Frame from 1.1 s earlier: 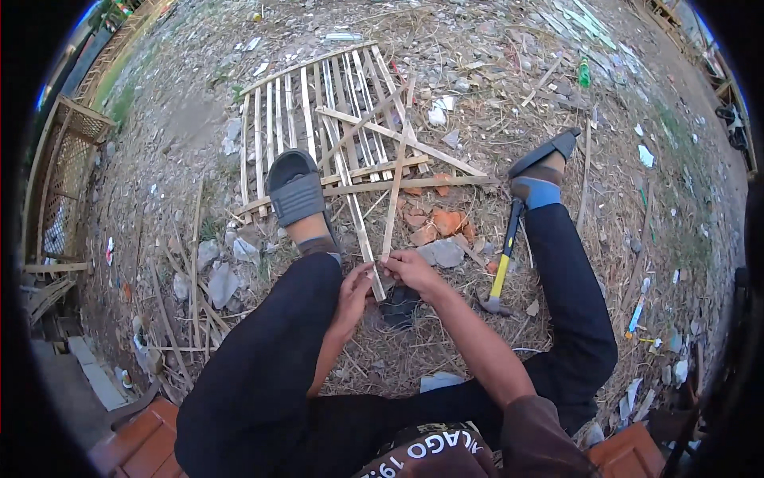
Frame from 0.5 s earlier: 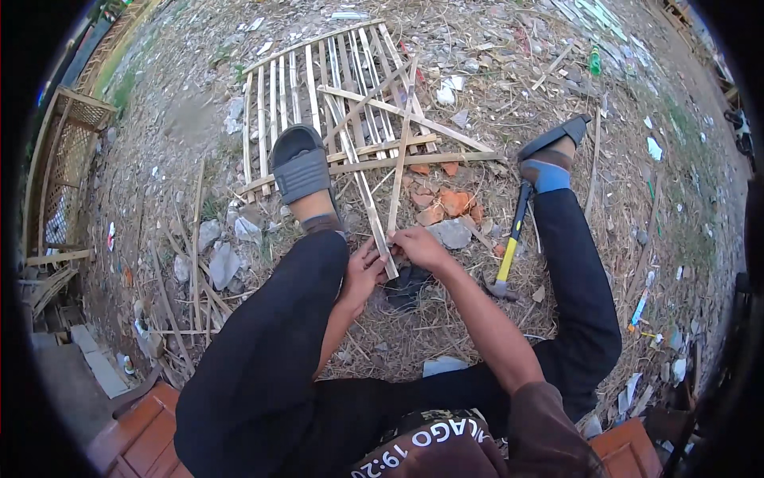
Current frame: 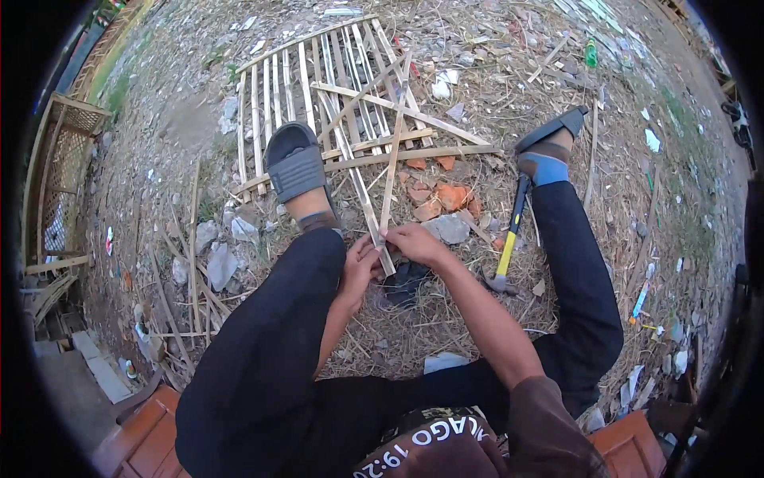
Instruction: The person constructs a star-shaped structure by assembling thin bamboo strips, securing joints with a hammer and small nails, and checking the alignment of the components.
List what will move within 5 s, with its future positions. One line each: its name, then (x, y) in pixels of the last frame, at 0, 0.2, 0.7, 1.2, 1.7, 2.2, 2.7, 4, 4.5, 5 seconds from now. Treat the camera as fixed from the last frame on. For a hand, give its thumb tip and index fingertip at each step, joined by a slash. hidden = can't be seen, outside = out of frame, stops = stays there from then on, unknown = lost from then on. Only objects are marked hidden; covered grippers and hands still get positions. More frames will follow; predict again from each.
star-shaped bamboo strip frame: (378, 141) (379, 142) (376, 142) (379, 141) (384, 139) (378, 139) (376, 138) (380, 89) (366, 35) (331, 47)
left hand: (378, 249)/(375, 235) (373, 239)/(377, 234) (367, 241)/(367, 228) (378, 245)/(379, 232) (382, 259)/(383, 242) (381, 260)/(383, 245) (378, 261)/(363, 237) (245, 263)/(246, 257) (251, 65)/(235, 51) (272, 67)/(274, 58)
right hand: (381, 231)/(385, 246) (381, 232)/(385, 243) (380, 233)/(383, 238) (381, 229)/(382, 233) (382, 221)/(386, 232) (374, 219)/(379, 225) (379, 213)/(385, 225) (399, 171)/(394, 179) (403, 166)/(401, 172) (395, 179)/(383, 178)

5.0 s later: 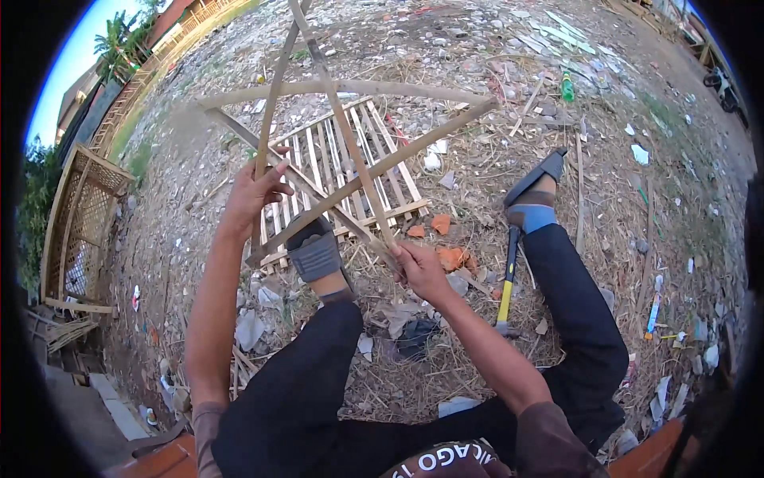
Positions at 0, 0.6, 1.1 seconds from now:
star-shaped bamboo strip frame: (328, 143) (324, 148) (356, 141)
left hand: (284, 164)/(285, 154) (284, 168)/(283, 161) (262, 159)/(259, 164)
right hand: (393, 249)/(385, 249) (389, 256)/(378, 248) (454, 234)/(443, 227)

